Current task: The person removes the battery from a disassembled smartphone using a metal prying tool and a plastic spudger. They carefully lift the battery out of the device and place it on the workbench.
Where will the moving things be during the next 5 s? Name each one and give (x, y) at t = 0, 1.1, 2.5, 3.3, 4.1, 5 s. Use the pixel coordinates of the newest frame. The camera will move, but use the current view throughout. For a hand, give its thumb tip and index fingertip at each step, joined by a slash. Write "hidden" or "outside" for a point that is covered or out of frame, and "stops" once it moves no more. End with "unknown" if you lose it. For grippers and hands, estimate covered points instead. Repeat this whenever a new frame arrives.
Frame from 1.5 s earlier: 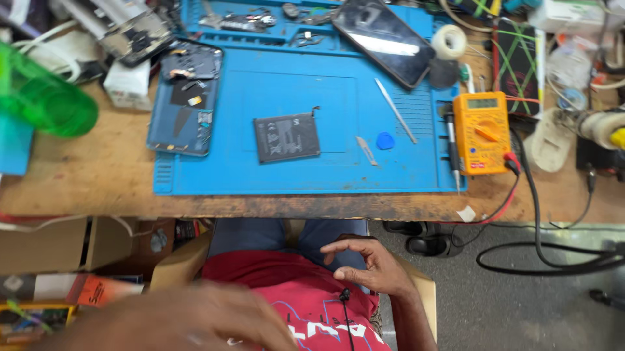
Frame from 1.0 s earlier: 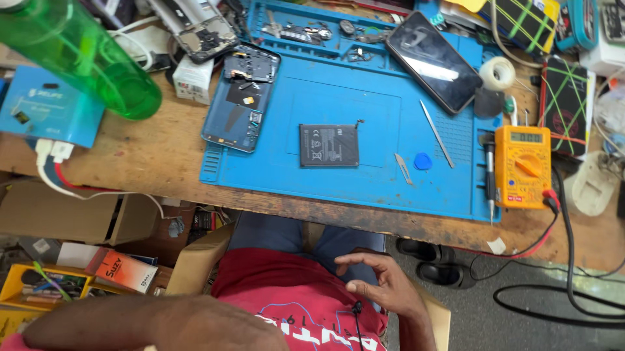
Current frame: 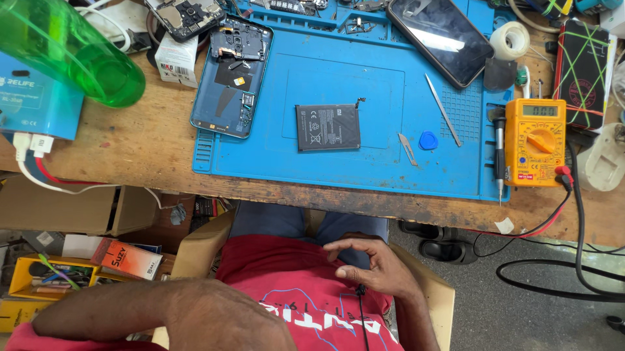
black phone battery: (328, 128) (334, 132) (336, 118) (341, 117) (344, 102) (329, 107)
small metal scalpel blade: (407, 149) (407, 149) (413, 141) (411, 137) (443, 131) (378, 117)
left hand: outside (327, 147)/(333, 109) (340, 113)/(338, 86) (342, 145)/(340, 84) (354, 96)/(353, 84) (352, 102)/(348, 96)
right hand: (338, 273)/(327, 251) (422, 259)/(431, 239) (419, 149)/(414, 132) (417, 146)/(413, 130) (441, 143)/(433, 123) (385, 121)/(383, 107)

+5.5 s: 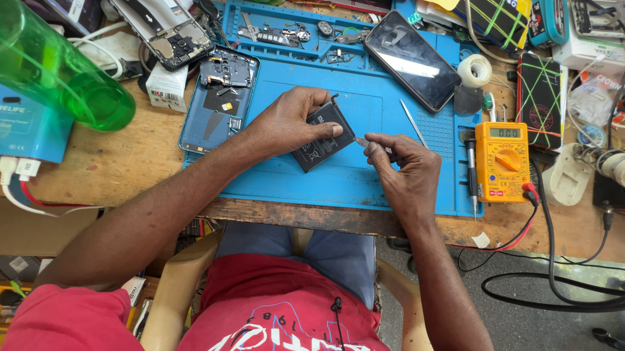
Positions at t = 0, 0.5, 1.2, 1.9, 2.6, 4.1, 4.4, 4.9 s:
right hand: (372, 145)/(368, 135) (372, 143)/(369, 133) (366, 154)/(365, 140) (367, 154)/(365, 140) (367, 154)/(364, 144) (362, 155)/(361, 150) stops

